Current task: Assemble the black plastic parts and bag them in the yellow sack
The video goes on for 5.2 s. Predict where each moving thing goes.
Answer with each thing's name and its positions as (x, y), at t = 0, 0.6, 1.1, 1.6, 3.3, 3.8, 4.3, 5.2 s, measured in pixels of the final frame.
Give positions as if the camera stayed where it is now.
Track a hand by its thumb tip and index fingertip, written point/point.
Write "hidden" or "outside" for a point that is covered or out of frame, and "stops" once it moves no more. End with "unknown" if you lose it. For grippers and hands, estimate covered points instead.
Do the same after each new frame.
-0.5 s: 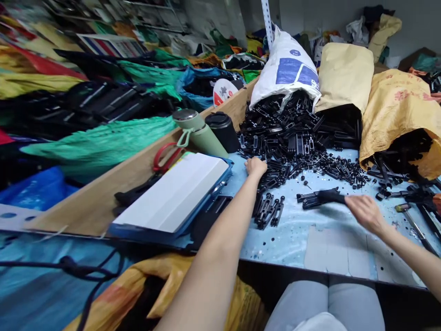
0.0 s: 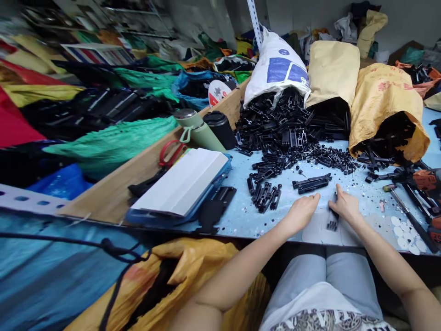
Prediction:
black plastic channel body: (335, 202) (346, 217) (352, 218) (356, 211) (344, 226) (344, 222) (338, 218) (328, 216)
short black plastic link: (332, 225) (337, 206) (336, 212) (347, 209) hidden hidden (331, 231) hidden
left hand: (309, 207)/(316, 202) (335, 209)/(336, 196) (339, 214)/(343, 202) (345, 214)/(349, 202) (333, 225)/(340, 218) (332, 223)/(339, 216) (329, 220)/(335, 215) (344, 221)/(345, 212)
right hand: (329, 201)/(338, 187) (347, 199)/(340, 198) (348, 207)/(342, 195) (350, 216)/(348, 197) unknown

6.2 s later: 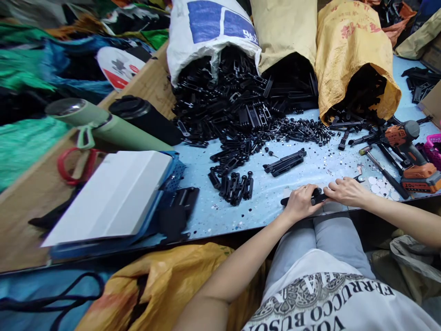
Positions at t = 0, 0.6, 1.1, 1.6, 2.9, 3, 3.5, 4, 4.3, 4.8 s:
black plastic channel body: (302, 197) (311, 193) (311, 193) (314, 193) (314, 195) (314, 196) (313, 194) (313, 194) (321, 193) (310, 198)
long black plastic arm: (334, 190) (338, 199) (338, 199) (338, 199) (338, 199) (338, 199) (338, 199) (338, 199) (333, 202) (329, 205)
left hand: (325, 203)/(319, 190) (300, 132)/(295, 125) (290, 191)/(291, 186) (297, 199)/(300, 189) (308, 203)/(303, 194) (309, 202)/(304, 193) (306, 205)/(303, 211) (308, 204)/(306, 207) (321, 205)/(320, 189) (310, 190)/(305, 197)
right hand: (327, 198)/(328, 192) (327, 173)/(329, 170) (326, 146)/(323, 144) (334, 185)/(331, 185) (307, 206)/(309, 204) (306, 205)/(309, 203) (303, 208)/(297, 198) (299, 196)/(292, 193) (333, 203)/(338, 187) (331, 202)/(342, 195)

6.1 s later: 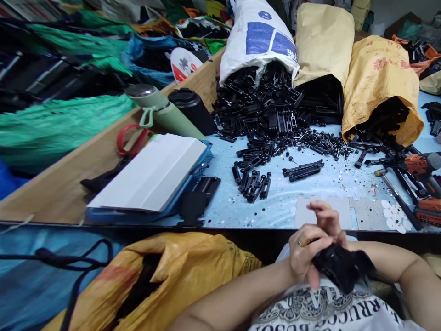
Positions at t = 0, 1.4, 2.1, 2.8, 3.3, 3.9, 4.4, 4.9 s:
black plastic channel body: (334, 264) (311, 159) stops
black plastic channel body: hidden (330, 202) (339, 204) (338, 202) (333, 208) (324, 205) (319, 205) (317, 206)
short black plastic link: hidden hidden (328, 197) (331, 197) (323, 193) (316, 226) hidden hidden
long black plastic arm: hidden hidden hidden hidden hidden (377, 167) (355, 219) (350, 217)
left hand: (320, 287)/(332, 247) (264, 139)/(260, 132) (327, 199)/(326, 204) (330, 203)/(332, 188) (320, 198)/(321, 185) (317, 206)/(324, 199) (332, 208)/(334, 203) (341, 226)/(336, 204)
right hand: (342, 238)/(316, 224) (345, 201)/(338, 200) (338, 194)/(333, 182) (333, 206)/(331, 186) (332, 199)/(328, 185) (374, 160)/(395, 151) (355, 222)/(354, 216) (347, 220)/(348, 215)

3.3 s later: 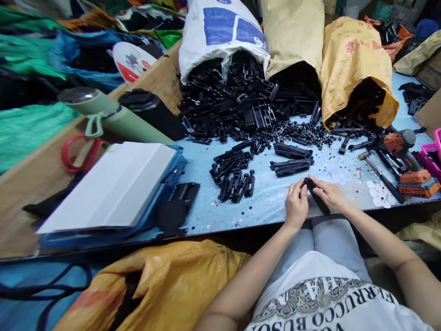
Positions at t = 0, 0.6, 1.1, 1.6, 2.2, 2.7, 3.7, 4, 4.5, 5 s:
black plastic channel body: (317, 196) (310, 195) (305, 196) (303, 197) (315, 193) (315, 193) (313, 193) (313, 193) (320, 189) (326, 250)
short black plastic link: (306, 183) (304, 216) hidden hidden (305, 207) (305, 207) (305, 207) (306, 207) hidden hidden
long black plastic arm: hidden (358, 151) (337, 203) (333, 202) (334, 197) (334, 197) (334, 197) (334, 197) (336, 193) (340, 236)
left hand: (303, 189)/(303, 176) (303, 197)/(310, 189) (318, 197)/(320, 192) (328, 212)/(322, 192) (329, 169)/(329, 160) (325, 153)/(326, 155) (298, 191)/(294, 189) (299, 191)/(296, 188) (323, 201)/(316, 191) (304, 248)/(328, 233)
right hand: (316, 188)/(310, 174) (356, 145)/(374, 134) (341, 206)/(339, 201) (333, 206)/(334, 201) (337, 199)/(337, 192) (331, 142)/(329, 141) (332, 189)/(329, 190) (333, 188)/(329, 189) (336, 197)/(346, 189) (343, 224)/(322, 218)

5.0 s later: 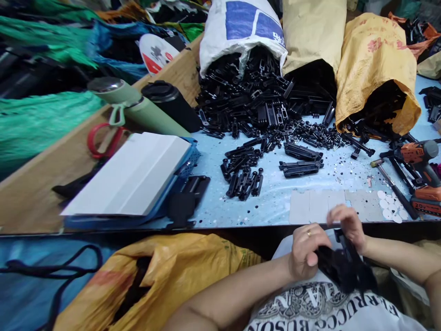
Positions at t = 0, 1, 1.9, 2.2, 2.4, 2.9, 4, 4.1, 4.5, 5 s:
black plastic channel body: (334, 266) (302, 160) stops
black plastic slotted piece: (329, 114) (325, 108) outside hidden hidden hidden hidden hidden hidden hidden
black plastic channel body: hidden hidden hidden hidden hidden hidden (331, 198) (324, 192) (322, 194) (327, 192)
short black plastic link: hidden (236, 161) (300, 197) (298, 198) (296, 199) (293, 200) (302, 197) (306, 197) (309, 196) (316, 189)
left hand: (313, 266)/(337, 248) (241, 162)/(237, 157) (296, 202)/(299, 193) (294, 203)/(297, 194) (292, 205)/(296, 196) (289, 207)/(292, 198) (302, 200)/(304, 189) (307, 199)/(309, 188) (311, 199)/(314, 188) (317, 197)/(320, 184)
right hand: (354, 241)/(332, 231) (323, 110)/(327, 109) outside (384, 117)/(383, 114) (315, 111)/(316, 113) (296, 109)/(297, 113) (336, 205)/(332, 188) (324, 199)/(319, 186) (318, 202)/(312, 185) (323, 198)/(319, 178)

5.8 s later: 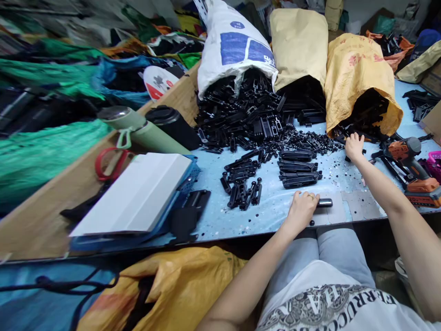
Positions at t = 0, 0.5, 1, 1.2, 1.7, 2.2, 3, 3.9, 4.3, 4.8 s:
black plastic channel body: (320, 202) (309, 202) (306, 204) (312, 203) (310, 204) (312, 203) (318, 200) stops
long black plastic arm: (353, 146) (334, 207) (332, 204) (335, 204) (333, 206) (333, 205) (333, 202) (340, 196) (343, 193) (345, 192)
left hand: (312, 202)/(320, 197) (331, 215)/(325, 196) (326, 212)/(323, 199) (332, 210)/(329, 196) (286, 210)/(294, 203) (302, 208)/(304, 201) (305, 210)/(317, 200) (317, 207)/(320, 198) (317, 218)/(314, 201) (321, 221)/(313, 201)
right hand: (346, 141)/(347, 139) (338, 212)/(343, 207) (336, 208)/(341, 202) (339, 208)/(344, 202) (329, 200)/(331, 201) (330, 200)/(328, 201) (340, 186)/(339, 190) (328, 197)/(328, 200) (326, 196)/(327, 196) (325, 194)/(327, 197)

